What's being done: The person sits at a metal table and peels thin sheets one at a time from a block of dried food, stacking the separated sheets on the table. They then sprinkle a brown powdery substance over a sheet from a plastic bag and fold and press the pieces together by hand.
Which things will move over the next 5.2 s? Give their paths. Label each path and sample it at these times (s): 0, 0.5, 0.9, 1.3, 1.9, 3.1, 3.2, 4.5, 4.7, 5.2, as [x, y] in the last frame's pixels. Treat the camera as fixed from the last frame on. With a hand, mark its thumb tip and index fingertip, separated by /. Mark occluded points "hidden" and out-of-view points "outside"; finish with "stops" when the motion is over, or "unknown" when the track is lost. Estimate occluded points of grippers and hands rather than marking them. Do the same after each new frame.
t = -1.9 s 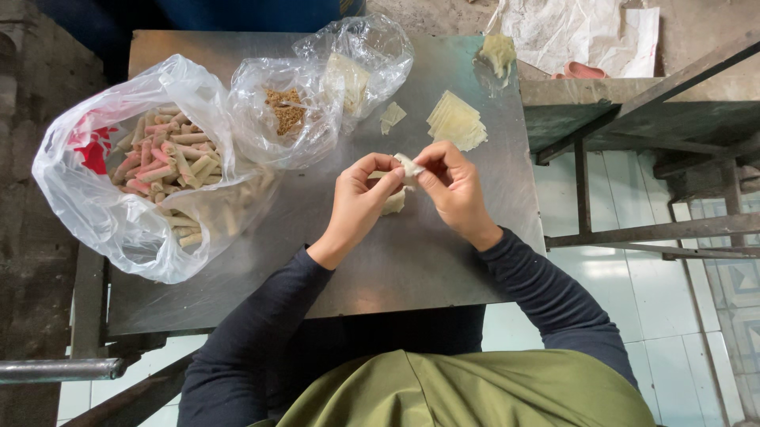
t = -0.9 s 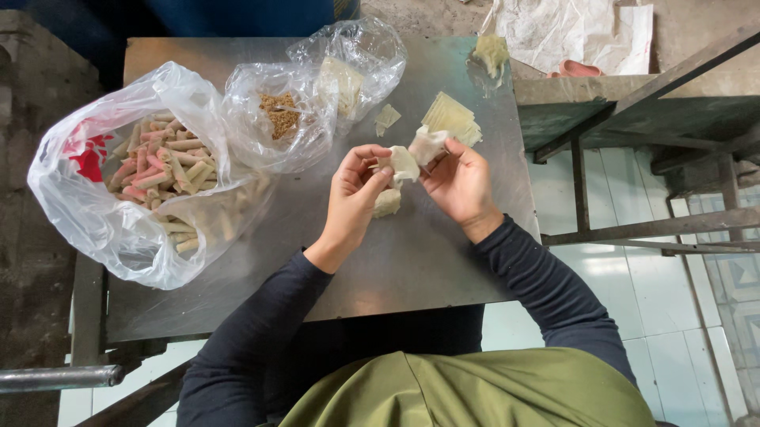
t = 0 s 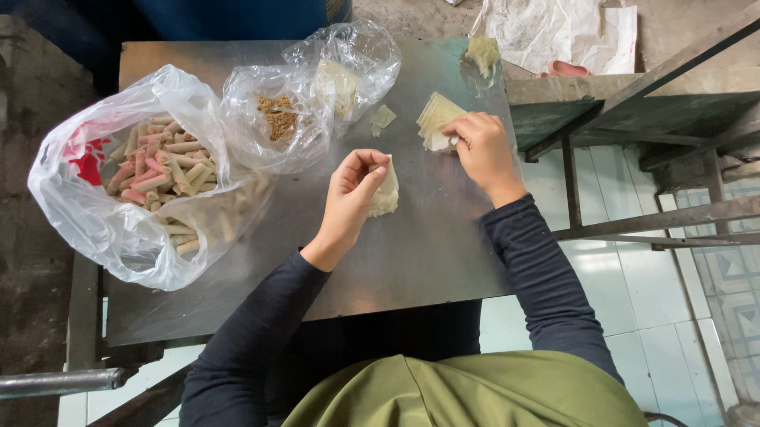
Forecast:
thin translucent sheet: [441, 139] [445, 137] [464, 132] [464, 142] [458, 138] [447, 134] stops
left hand: [382, 170]/[385, 163] [447, 108]/[450, 126] [473, 112]/[478, 113] [456, 142]/[449, 137] [445, 142]/[439, 133] [441, 141]/[433, 131] [441, 141]/[432, 131] [437, 140]/[432, 137] stops
right hand: [460, 136]/[448, 132] [463, 132]/[456, 122] [476, 124]/[471, 105] [463, 114]/[465, 118] [458, 122]/[458, 127] [450, 116]/[452, 111] [451, 115]/[453, 110] [458, 119]/[449, 115] stops

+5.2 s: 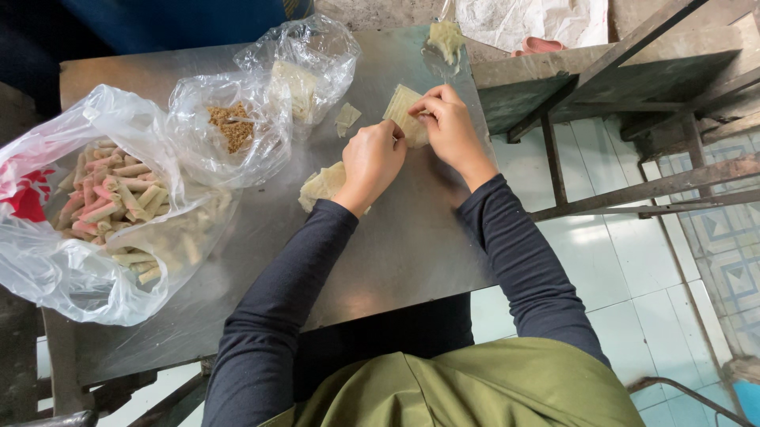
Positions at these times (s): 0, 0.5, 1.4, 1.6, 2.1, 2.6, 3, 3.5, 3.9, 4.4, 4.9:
left hand: [399, 137]/[396, 137] [397, 101]/[397, 84] [405, 122]/[402, 123] [406, 132]/[400, 127] [409, 132]/[398, 124] [408, 133]/[397, 127] [408, 133]/[397, 128] [402, 138]/[396, 129] [404, 136]/[396, 129] [350, 179]/[341, 160] [355, 164]/[353, 149]
right hand: [420, 115]/[409, 108] [418, 115]/[418, 101] [424, 114]/[430, 107] [425, 117]/[430, 110] [422, 120]/[425, 116] [423, 120]/[419, 113] [423, 115]/[415, 110] [421, 116]/[418, 110] [422, 117]/[416, 112] [393, 142]/[395, 125] [375, 159]/[378, 154]

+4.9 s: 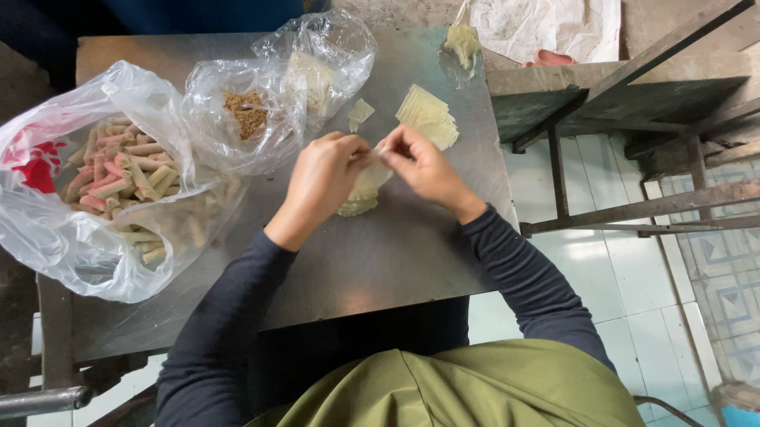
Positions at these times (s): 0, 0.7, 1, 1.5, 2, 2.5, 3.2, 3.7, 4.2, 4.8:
block of pale yellow sheets: [357, 202] [357, 202] [357, 202] [357, 202] [336, 183] [330, 179] [362, 153] [371, 142] [374, 157] [381, 175]
thin translucent sheet: [369, 176] [438, 135] [435, 140] [430, 140] [430, 132] stops
left hand: [365, 160]/[364, 145] [424, 137]/[418, 132] [421, 143]/[411, 134] [413, 134]/[399, 126] [348, 193]/[323, 166] [349, 191]/[336, 164] [384, 162]/[388, 152] [393, 168]/[390, 148] [389, 175]/[392, 153] [385, 167]/[386, 160]
right hand: [385, 157]/[388, 152] [445, 126]/[451, 118] [441, 130]/[447, 123] [443, 125]/[449, 119] [358, 187]/[362, 166] [359, 186]/[364, 156] [391, 153]/[390, 151] [395, 159]/[386, 150] [394, 166]/[385, 158] [404, 164]/[394, 155]

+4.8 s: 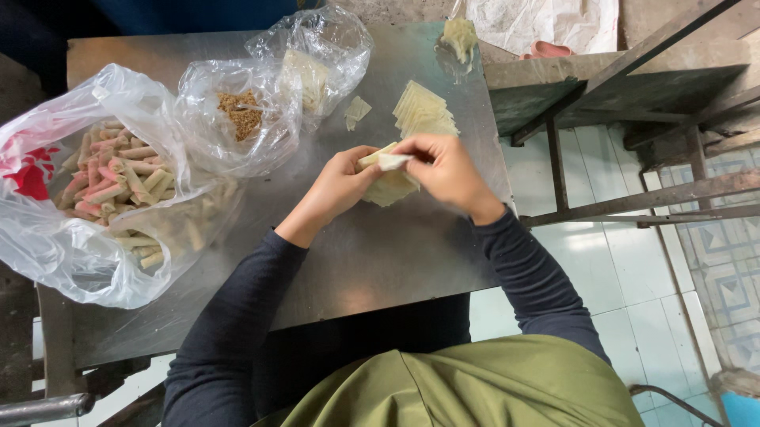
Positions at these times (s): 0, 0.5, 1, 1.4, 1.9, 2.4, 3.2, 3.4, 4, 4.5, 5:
block of pale yellow sheets: [382, 176] [371, 159] [370, 158] [371, 159] [371, 160] [375, 167] [376, 154] [375, 153] [375, 156] [379, 153] [373, 159]
thin translucent sheet: [394, 161] [418, 145] [415, 147] [415, 146] [414, 144] [433, 129] hidden hidden hidden hidden hidden
thin translucent sheet: hidden hidden hidden hidden hidden [380, 163] [431, 139] [423, 147] [418, 147] [432, 125] [432, 125]
left hand: [385, 164]/[386, 157] [359, 146]/[369, 144] [360, 146]/[369, 144] [362, 147]/[371, 145] [361, 147]/[372, 144] [358, 139]/[386, 150] [371, 147]/[374, 141] [369, 147]/[373, 140] [371, 149]/[373, 142] [382, 179]/[384, 142] [384, 160]/[381, 148]
right hand: [403, 161]/[394, 152] [435, 145]/[430, 137] [426, 153]/[427, 145] [427, 150]/[422, 145] [425, 153]/[420, 148] [389, 170]/[391, 163] [445, 121]/[447, 117] [439, 149]/[435, 143] [430, 161]/[432, 155] [401, 168]/[400, 155] [394, 173]/[391, 161]

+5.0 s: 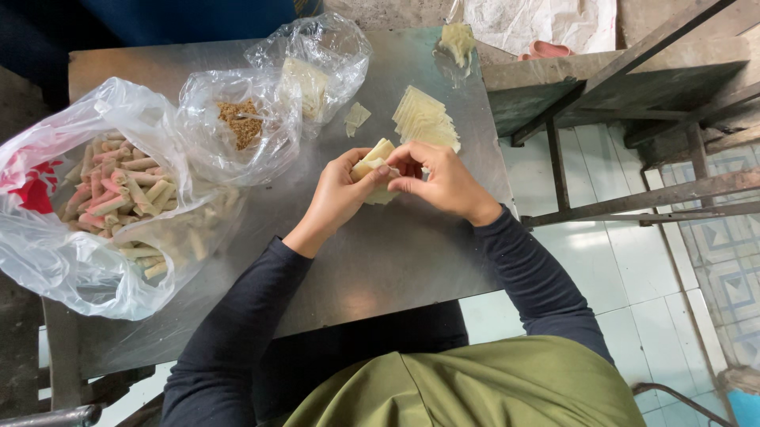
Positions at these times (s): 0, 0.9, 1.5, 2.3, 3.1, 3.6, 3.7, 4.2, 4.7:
block of pale yellow sheets: [375, 167] [374, 163] [376, 163] [385, 175] [383, 187] [381, 184] stops
thin translucent sheet: hidden [422, 159] [424, 162] [437, 136] hidden hidden hidden hidden hidden
thin translucent sheet: hidden hidden hidden hidden [394, 182] [438, 142] [460, 125] [424, 171] [426, 173]
left hand: [387, 167]/[383, 155] [366, 156]/[369, 148] [368, 156]/[371, 148] [370, 154]/[394, 167] [390, 183]/[390, 168] [380, 177]/[377, 164] [376, 174]/[373, 161] [373, 171]/[372, 158] [366, 163]/[380, 161]
right hand: [397, 180]/[394, 168] [443, 166]/[435, 163] [441, 171]/[436, 166] [396, 182]/[400, 170] [403, 179]/[399, 170] [447, 143]/[442, 137] [458, 142]/[454, 135] [436, 184]/[426, 179] [422, 191]/[425, 176]

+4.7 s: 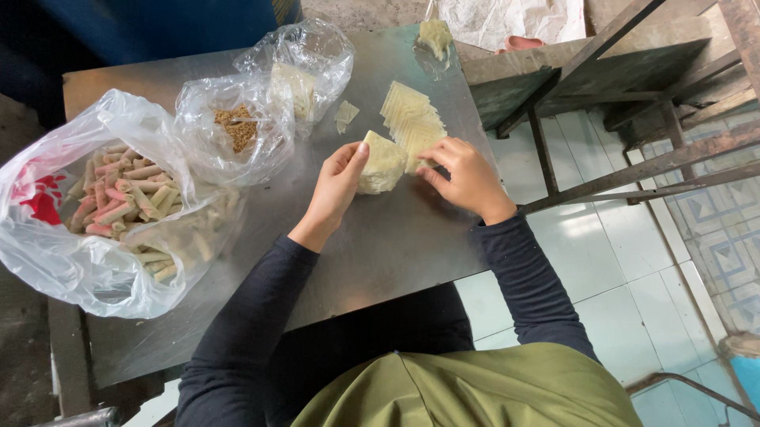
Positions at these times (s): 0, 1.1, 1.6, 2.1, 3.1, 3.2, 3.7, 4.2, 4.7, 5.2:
block of pale yellow sheets: [380, 163] [394, 166] [393, 165] [387, 165] [381, 158] [382, 158] [391, 164] [396, 175] [396, 176] [391, 168]
thin translucent sheet: [422, 153] [432, 138] [432, 138] [432, 138] hidden hidden hidden hidden hidden hidden
thin translucent sheet: hidden hidden hidden hidden hidden hidden hidden hidden [406, 172] [444, 124]
left hand: [364, 146]/[377, 146] [406, 188]/[401, 151] [405, 182]/[398, 147] [398, 169]/[393, 153] [373, 152]/[373, 141] [374, 150]/[376, 141] [369, 145]/[389, 150] [388, 156]/[403, 161] [406, 179]/[403, 154] [388, 157]/[387, 149]
right hand: [419, 170]/[420, 155] [410, 176]/[408, 175] [412, 170]/[409, 169] [406, 179]/[410, 170] [438, 162]/[432, 161] [439, 162]/[432, 160] [420, 178]/[425, 153] [414, 185]/[407, 171] [418, 171]/[417, 169] [455, 126]/[455, 124]

